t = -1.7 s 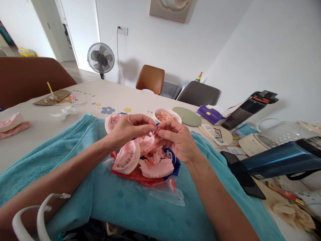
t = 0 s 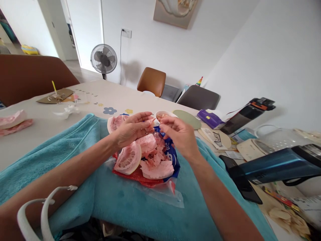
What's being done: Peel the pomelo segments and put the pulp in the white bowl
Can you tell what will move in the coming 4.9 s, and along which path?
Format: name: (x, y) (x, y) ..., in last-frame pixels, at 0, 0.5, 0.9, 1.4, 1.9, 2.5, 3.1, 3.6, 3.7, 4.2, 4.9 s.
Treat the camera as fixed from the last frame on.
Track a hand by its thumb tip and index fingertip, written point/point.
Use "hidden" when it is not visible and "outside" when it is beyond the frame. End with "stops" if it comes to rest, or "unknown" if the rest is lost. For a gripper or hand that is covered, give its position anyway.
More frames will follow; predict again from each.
pink pomelo segment with membrane: (151, 123) (152, 125) (155, 126) (154, 128) (153, 127) (153, 128) (153, 127) (153, 126) (155, 125) (153, 127) (154, 135)
left hand: (151, 123)/(153, 114) (155, 129)/(154, 118) (155, 130)/(155, 130) (152, 127)/(151, 131) (150, 130)/(151, 130) (146, 133)/(145, 137) (147, 130)/(147, 132) (148, 122)/(150, 125) (150, 120)/(154, 124) (152, 120)/(156, 124) (158, 131)/(154, 138)
right hand: (161, 124)/(161, 122) (154, 127)/(157, 127) (155, 126)/(159, 128) (154, 129)/(156, 128) (156, 130)/(154, 131) (157, 132)/(155, 134) (162, 129)/(162, 127) (162, 129)/(162, 127) (162, 128)/(163, 127) (158, 130)/(160, 131) (158, 132)/(156, 132)

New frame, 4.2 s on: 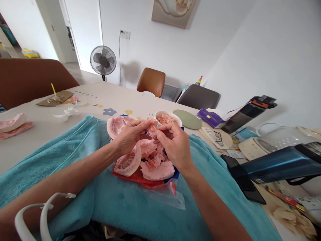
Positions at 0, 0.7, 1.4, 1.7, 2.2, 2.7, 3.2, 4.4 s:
pink pomelo segment with membrane: (152, 128) (153, 135) (149, 138) (151, 139) (151, 140) (149, 137) (150, 127) (151, 127)
left hand: (151, 121)/(155, 125) (158, 131)/(154, 139) (152, 130)/(150, 136) (155, 133)/(152, 138) (156, 132)/(152, 137) (153, 127)/(150, 133) (149, 130)/(150, 126) (151, 130)/(151, 127)
right hand: (157, 131)/(159, 132) (158, 133)/(155, 132) (165, 130)/(164, 129) (158, 131)/(157, 129) (156, 135)/(159, 135) (164, 130)/(165, 130) (178, 110)/(179, 108) (172, 113)/(171, 108)

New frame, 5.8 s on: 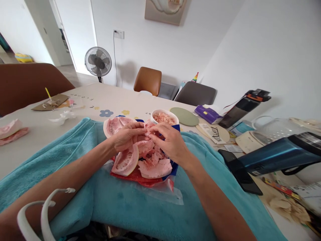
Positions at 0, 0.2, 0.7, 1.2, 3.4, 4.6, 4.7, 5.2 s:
left hand: (147, 130)/(148, 128) (148, 130)/(148, 128) (151, 129)/(150, 126) (149, 129)/(146, 125) (144, 128)/(145, 121) (149, 126)/(148, 124) (149, 126)/(147, 124) (145, 127)/(145, 125)
right hand: (151, 134)/(150, 136) (151, 133)/(153, 137) (152, 133)/(152, 136) (151, 133)/(152, 136) (168, 109)/(168, 113) (151, 125)/(148, 126) (152, 125)/(150, 127) (152, 125)/(151, 128)

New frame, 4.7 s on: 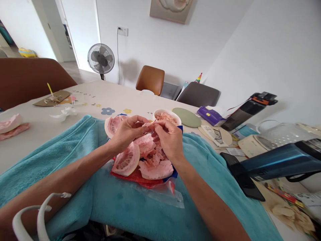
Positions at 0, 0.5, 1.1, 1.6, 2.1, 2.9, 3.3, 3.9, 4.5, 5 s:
pink pomelo segment with membrane: (149, 127) (150, 125) (148, 125) (146, 124) (146, 122) (146, 121) (144, 120) stops
left hand: (152, 126)/(150, 124) (147, 127)/(147, 125) (146, 127)/(148, 126) (150, 126)/(146, 127) (150, 125)/(147, 126) (150, 127)/(146, 124) (148, 125)/(144, 122) (147, 122)/(144, 122) (149, 125)/(147, 124) (148, 124)/(144, 124)
right hand: (155, 125)/(152, 127) (155, 125)/(154, 128) (149, 131)/(150, 128) (151, 131)/(154, 133) (150, 130)/(150, 129) (148, 129)/(147, 132) (147, 128)/(151, 132) (149, 129)/(150, 125) (146, 131)/(149, 135) (151, 125)/(154, 131)

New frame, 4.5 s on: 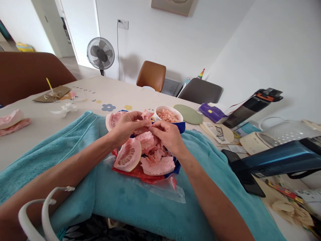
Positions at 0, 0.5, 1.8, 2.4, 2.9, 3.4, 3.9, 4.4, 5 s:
pink pomelo segment with membrane: (147, 117) (145, 116) (147, 117) (150, 120) (151, 122) (155, 123) (157, 126) (152, 125) (158, 125)
left hand: (151, 121)/(149, 120) (150, 120)/(146, 120) (146, 120)/(145, 120) (148, 121)/(149, 121) (150, 122)/(153, 121) (155, 126)/(157, 120) (156, 123)/(160, 124) (152, 121)/(152, 125) (159, 122)/(156, 124)
right hand: (148, 127)/(151, 131) (153, 121)/(156, 127) (169, 102)/(168, 104) (175, 96)/(173, 93) (155, 121)/(152, 123) (155, 119)/(156, 130) (158, 117)/(157, 126) (155, 117)/(157, 126) (158, 120)/(158, 127)

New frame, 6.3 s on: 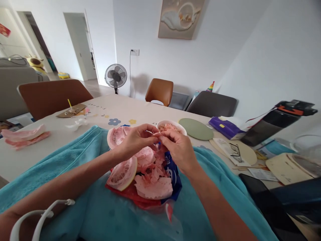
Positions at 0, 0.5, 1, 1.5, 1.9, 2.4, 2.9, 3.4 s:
pink pomelo segment with membrane: (159, 137) (157, 138) (155, 139) (155, 140) (157, 139) (158, 145) (159, 147) (162, 142)
left hand: (162, 137)/(158, 134) (154, 137)/(155, 137) (156, 139)/(157, 138) (155, 137)/(154, 138) (158, 141)/(162, 134) (158, 146)/(162, 150) (155, 148)/(162, 148) (154, 143)/(161, 140)
right hand: (157, 135)/(156, 138) (160, 136)/(161, 140) (154, 141)/(160, 141) (157, 142)/(162, 145) (158, 140)/(165, 145) (156, 146)/(164, 148) (154, 148)/(162, 150) (163, 145)/(164, 146)

